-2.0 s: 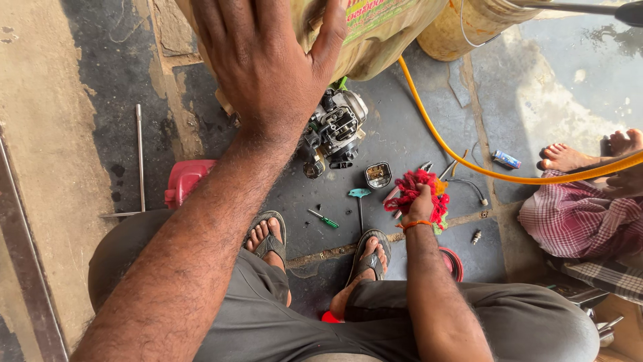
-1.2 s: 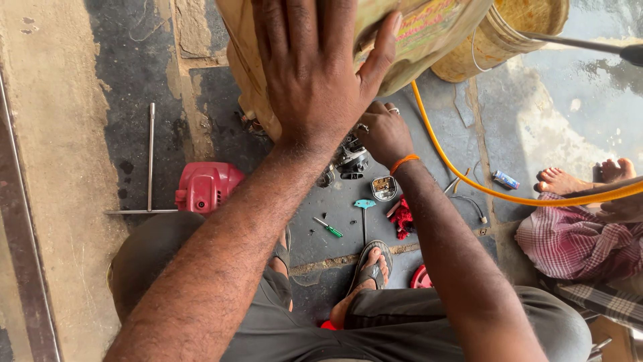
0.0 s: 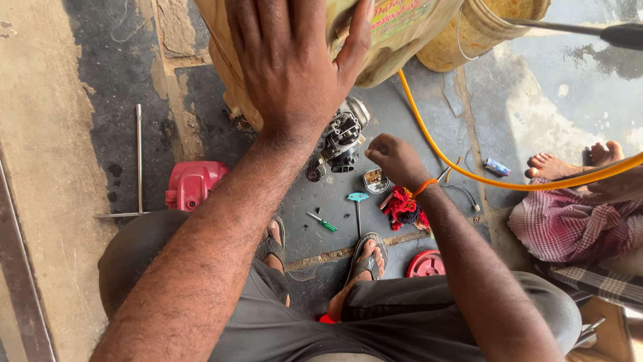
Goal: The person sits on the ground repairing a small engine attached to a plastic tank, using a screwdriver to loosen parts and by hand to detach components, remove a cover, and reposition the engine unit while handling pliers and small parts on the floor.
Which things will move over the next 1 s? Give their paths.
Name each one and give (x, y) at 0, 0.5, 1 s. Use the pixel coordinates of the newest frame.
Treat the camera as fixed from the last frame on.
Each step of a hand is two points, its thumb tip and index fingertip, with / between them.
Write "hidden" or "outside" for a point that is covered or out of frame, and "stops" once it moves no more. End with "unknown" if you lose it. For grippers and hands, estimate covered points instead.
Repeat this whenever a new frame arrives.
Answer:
left hand: (359, 6)/outside (361, 13)/outside (340, 55)/outside
right hand: (369, 153)/(374, 150) (415, 222)/(414, 201) (408, 221)/(408, 185)

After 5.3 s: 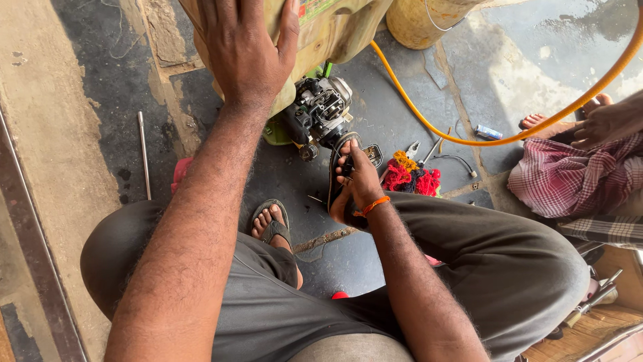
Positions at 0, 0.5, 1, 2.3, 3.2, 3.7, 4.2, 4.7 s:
yellowish plastic sprayer tank with engine: (301, 45) (303, 45) (305, 45) (281, 56) stops
black starter pull handle with cord: (348, 166) (341, 160) (336, 156) (324, 154) (313, 166) (320, 164) (332, 157) (320, 167)
right hand: (355, 140)/(342, 150) (331, 139)/(328, 148) (331, 133)/(324, 145) (324, 125)/(311, 146) (308, 153)/(308, 162) (318, 144)/(311, 165) (339, 131)/(322, 152) (324, 151)/(310, 172)

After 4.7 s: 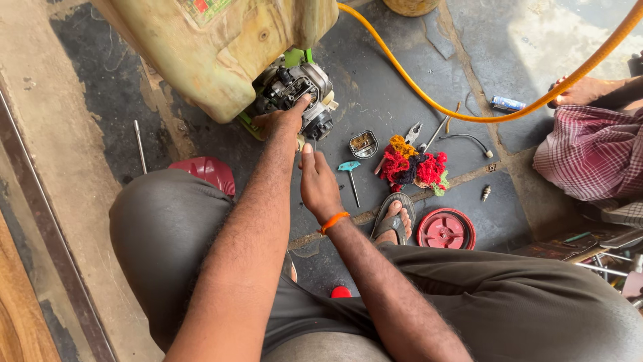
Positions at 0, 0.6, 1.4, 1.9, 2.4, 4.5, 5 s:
black starter pull handle with cord: (308, 161) (325, 150) (319, 161) (326, 152) (327, 153) (281, 138) (275, 141)
left hand: (317, 86)/(248, 118) (315, 94)/(244, 119) (311, 94)/(246, 123) (364, 190)/(369, 197) outside unknown
right hand: (308, 144)/(301, 166) (331, 121)/(314, 151) (315, 136)/(318, 149) (335, 126)/(320, 142) (333, 127)/(321, 143) (267, 134)/(279, 143) (255, 137)/(274, 138)

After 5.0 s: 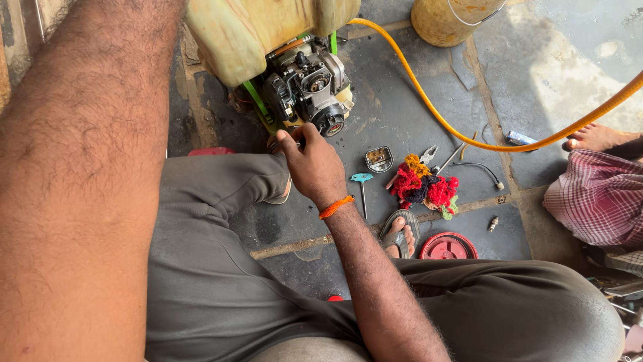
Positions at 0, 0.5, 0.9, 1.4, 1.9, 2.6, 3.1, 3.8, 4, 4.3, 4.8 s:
black starter pull handle with cord: (299, 144) (298, 142) (305, 146) (308, 148) (296, 159) (294, 155) (309, 149) stops
right hand: (282, 137)/(298, 142) (279, 136)/(296, 140) (288, 141)/(301, 148) (291, 143)/(304, 150) (275, 159)/(290, 147) (280, 149)/(293, 147) (290, 140)/(305, 147) stops

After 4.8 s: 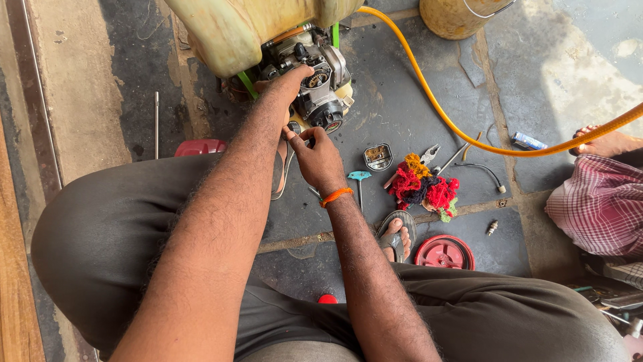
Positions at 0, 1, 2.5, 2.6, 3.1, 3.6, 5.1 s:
black starter pull handle with cord: (307, 142) (307, 143) (289, 151) (288, 155) (288, 180) (322, 140) hidden
left hand: (313, 70)/(255, 89) (317, 72)/(255, 90) (323, 70)/(254, 90) (323, 70)/(254, 91) (327, 71)/(254, 94) (286, 58)/(259, 94) (295, 68)/(260, 110)
right hand: (290, 135)/(303, 141) (287, 135)/(302, 142) (276, 155)/(284, 143) (275, 160)/(285, 147) (273, 188)/(273, 169) (302, 133)/(311, 135) (346, 66)/(365, 88)

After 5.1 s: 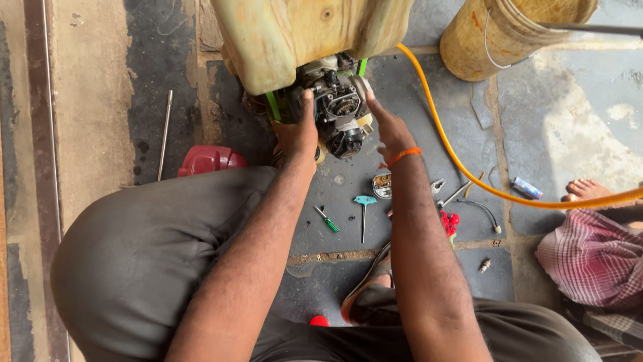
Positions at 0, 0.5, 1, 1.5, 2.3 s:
left hand: (319, 87)/(273, 119) (343, 94)/(275, 118) (349, 104)/(275, 118) (342, 97)/(281, 122) (347, 111)/(275, 121)
right hand: (368, 92)/(379, 113) (360, 96)/(385, 109) (350, 103)/(385, 97) (373, 93)/(391, 98) (351, 104)/(381, 92)

